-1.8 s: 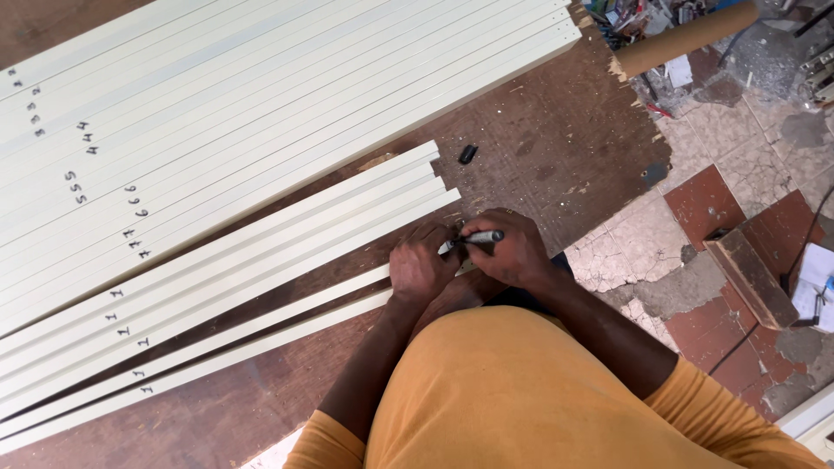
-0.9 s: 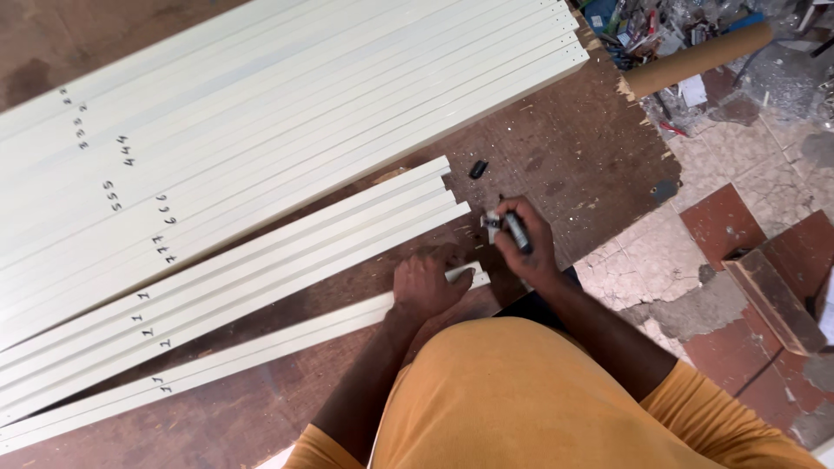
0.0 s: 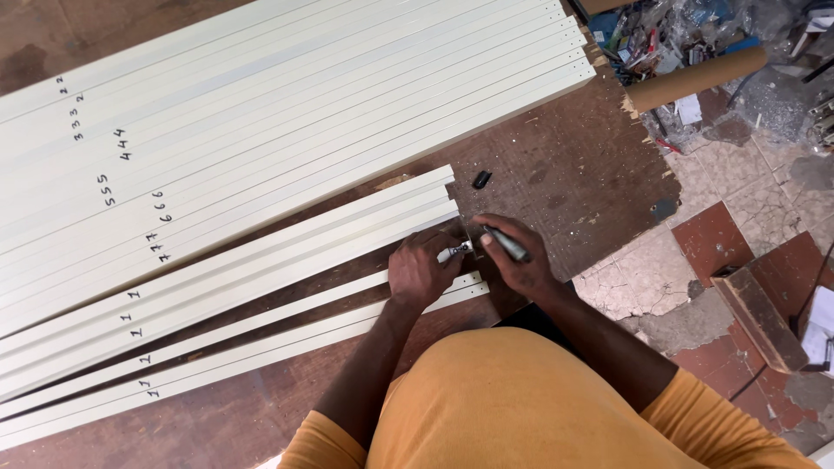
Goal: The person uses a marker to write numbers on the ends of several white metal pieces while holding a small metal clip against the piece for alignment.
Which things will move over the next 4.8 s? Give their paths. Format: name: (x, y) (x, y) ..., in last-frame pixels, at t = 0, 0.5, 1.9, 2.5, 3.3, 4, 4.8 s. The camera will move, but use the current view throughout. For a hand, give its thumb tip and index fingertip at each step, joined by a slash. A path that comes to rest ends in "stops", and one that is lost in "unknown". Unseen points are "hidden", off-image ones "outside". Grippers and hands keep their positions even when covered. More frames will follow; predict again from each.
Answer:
black and grey marker: (507, 244) (496, 240) (493, 233) (494, 231) (489, 230) (478, 233) (494, 222)
small metal clip: (461, 248) (454, 251) (474, 233) (471, 233) (447, 240) (450, 240) (469, 236)
long white metal profile marked 1: (276, 278) (276, 278) (276, 278) (280, 296) (275, 296) (275, 298) (276, 309)
left hand: (460, 256)/(454, 239) (451, 260)/(448, 246) (457, 269)/(449, 248) (440, 257)/(435, 235) (446, 249)/(443, 237) (447, 252)/(443, 232) (409, 221)/(407, 204)
right hand: (480, 243)/(477, 225) (472, 247)/(479, 237) (477, 243)/(477, 224) (481, 241)/(477, 218) (466, 235)/(471, 228) (466, 227)/(468, 214) (481, 230)/(487, 204)

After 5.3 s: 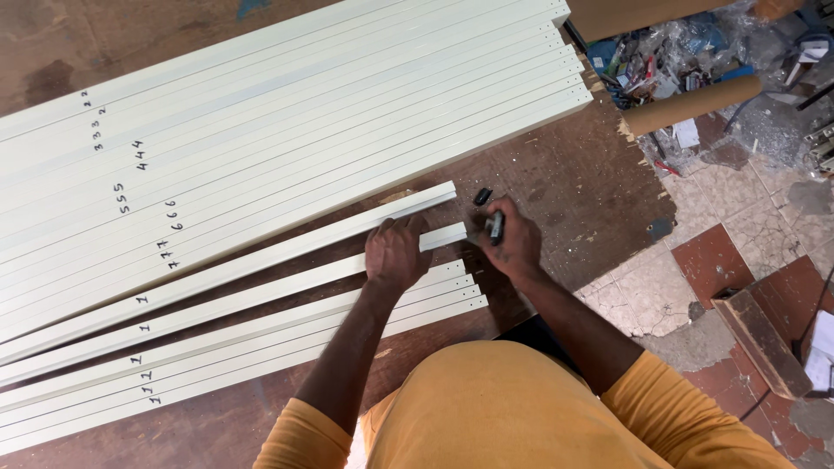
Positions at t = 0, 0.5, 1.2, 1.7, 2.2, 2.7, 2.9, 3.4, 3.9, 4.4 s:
black and grey marker: (496, 225) (481, 239) (496, 214) (484, 216) (475, 240) (475, 197) (485, 224) (477, 228) (477, 212) (469, 210)
small metal clip: (477, 224) (451, 232) (453, 230) (451, 231) (452, 231) (449, 197) (458, 220) (448, 223) (441, 225) (436, 227)
long white metal profile marked 1: (275, 251) (275, 251) (275, 251) (275, 251) (275, 251) (270, 251) (267, 273) stops
long white metal profile marked 1: (280, 287) (278, 285) (279, 286) (277, 287) (278, 288) (272, 301) stops
left hand: (428, 250)/(420, 230) (458, 241)/(452, 219) (456, 239)/(444, 227) (451, 236)/(446, 224) (449, 240)/(443, 221) (444, 244)/(437, 221) (426, 241)/(417, 215) (446, 231)/(441, 218) (442, 234)/(440, 221) (437, 236)/(436, 219)
right hand: (478, 237)/(488, 215) (471, 243)/(468, 213) (473, 217)/(476, 212) (466, 229)/(464, 215) (465, 228)/(467, 214) (462, 205)/(462, 188) (468, 227)/(466, 212) (465, 229)/(458, 211) (456, 218)/(462, 210) (450, 224)/(455, 214)

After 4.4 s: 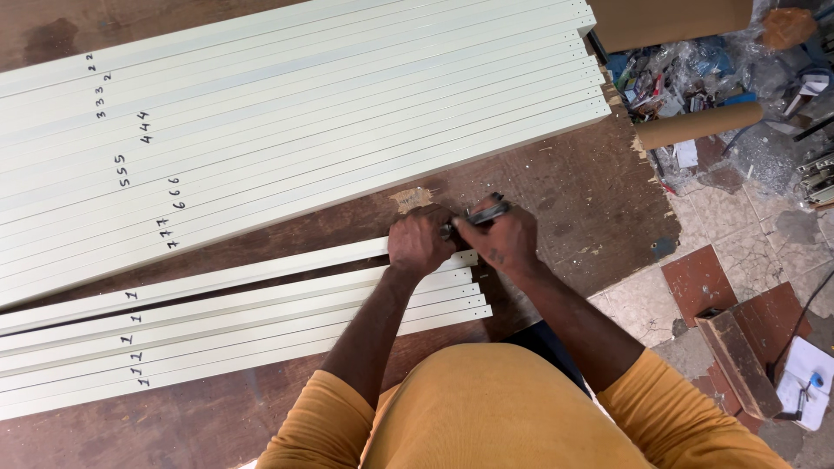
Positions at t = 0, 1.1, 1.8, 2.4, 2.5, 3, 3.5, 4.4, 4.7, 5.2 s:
black and grey marker: (485, 215) (503, 230) (486, 233) (502, 218) (493, 218) (465, 225) (491, 201) (517, 236) (514, 239) (494, 243)
small metal clip: (450, 229) (474, 232) (464, 228) (444, 229) (444, 229) (442, 231) (443, 230) (491, 231) (488, 236) (470, 239)
left hand: (450, 239)/(450, 222) (429, 251)/(434, 232) (435, 244)/(435, 222) (453, 247)/(449, 210) (449, 246)/(449, 211) (434, 238)/(448, 215) (447, 242)/(444, 212) (447, 242)/(434, 240) (440, 279)/(432, 243) (435, 259)/(436, 237)
right hand: (465, 227)/(471, 218) (484, 239)/(484, 220) (479, 237)/(475, 214) (474, 218)/(468, 205) (468, 221)/(466, 214) (458, 235)/(453, 221) (459, 211)/(467, 210) (504, 241)/(510, 221) (501, 246)/(504, 224) (484, 249)/(485, 227)

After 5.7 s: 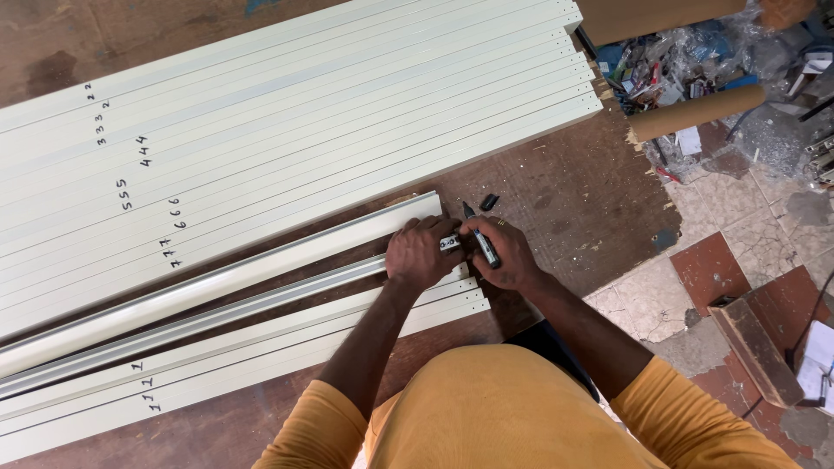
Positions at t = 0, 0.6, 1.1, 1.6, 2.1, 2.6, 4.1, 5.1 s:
black and grey marker: (483, 244) (477, 230) (465, 232) (474, 243) (517, 247) (517, 252) (495, 253) (471, 257)
small metal clip: (450, 242) (446, 240) (446, 242) (450, 242) (491, 244) (489, 250) (452, 259) (448, 262)
left hand: (464, 257)/(452, 221) (454, 256)/(449, 223) (447, 248)/(442, 226) (451, 261)/(445, 217) (451, 295)/(438, 276) (452, 273)/(436, 250) (467, 275)/(455, 240) (455, 274)/(450, 244)
right hand: (478, 256)/(468, 226) (459, 240)/(465, 230) (454, 245)/(457, 234) (466, 253)/(465, 231) (501, 256)/(506, 235) (503, 261)/(506, 241) (479, 257)/(471, 241) (462, 268)/(457, 255)

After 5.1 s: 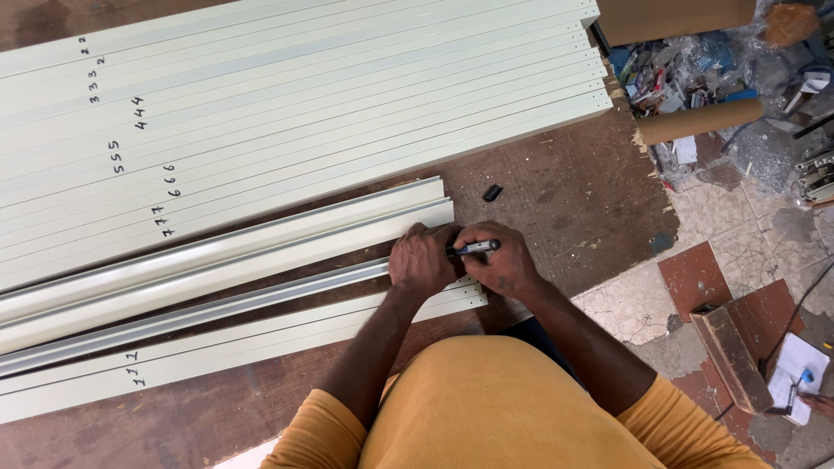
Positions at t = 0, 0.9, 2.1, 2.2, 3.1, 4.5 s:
black and grey marker: (477, 248) (513, 241) (526, 242) (525, 243) (514, 248) (503, 249)
small metal clip: (452, 251) (491, 238) (501, 239) (500, 240) (497, 247) (467, 253)
long white metal profile marked 1: (253, 237) (253, 237) (265, 250) (265, 250) (263, 232) (263, 232)
long white metal profile marked 1: (270, 297) (281, 289) (279, 289) (277, 286) (276, 267) (276, 267)
long white metal profile marked 1: (280, 323) (280, 323) (280, 323) (280, 323) (283, 313) (284, 301)
left hand: (458, 264)/(455, 233) (432, 256)/(431, 228) (428, 256)/(409, 198) (427, 255)/(412, 198) (439, 251)/(426, 249) (478, 268)/(470, 230)
right hand: (466, 258)/(463, 244) (498, 247)/(505, 229) (514, 250)/(520, 230) (514, 250)/(520, 230) (506, 259)/(510, 236) (493, 254)/(486, 234)

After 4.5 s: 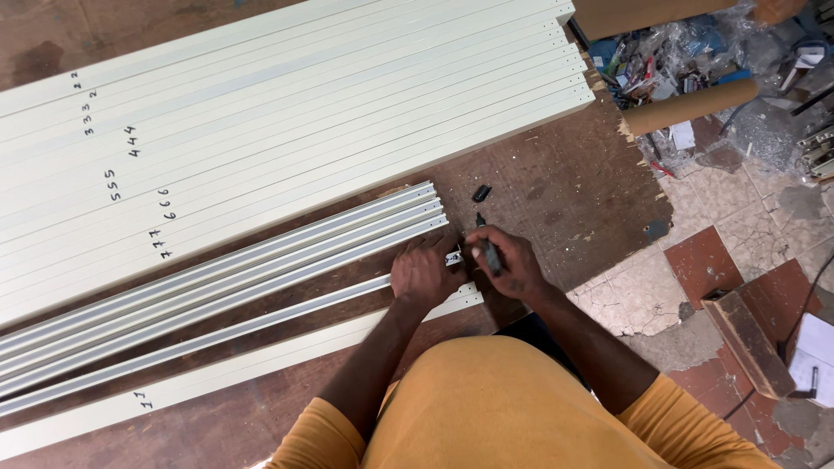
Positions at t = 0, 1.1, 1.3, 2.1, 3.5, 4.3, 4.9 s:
black and grey marker: (489, 251) (475, 245) (495, 248) (511, 255) (482, 262) (470, 267) (501, 239)
small metal clip: (453, 258) (447, 259) (451, 261) (487, 254) (449, 265) stops
long white metal profile marked 1: (274, 318) (268, 320) (271, 320) (270, 298) stops
long white metal profile marked 1: (283, 348) (283, 348) (283, 348) (284, 334) (274, 331) stops
left hand: (465, 272)/(455, 234) (446, 269)/(447, 240) (451, 273)/(449, 239) (442, 278)/(426, 269) (454, 281)/(445, 247) (449, 274)/(449, 246) (449, 271)/(445, 242)
right hand: (479, 257)/(471, 238) (458, 254)/(469, 249) (484, 245)/(481, 231) (499, 263)/(508, 245) (477, 274)/(471, 250) (461, 270)/(460, 255) (474, 244)/(481, 242)

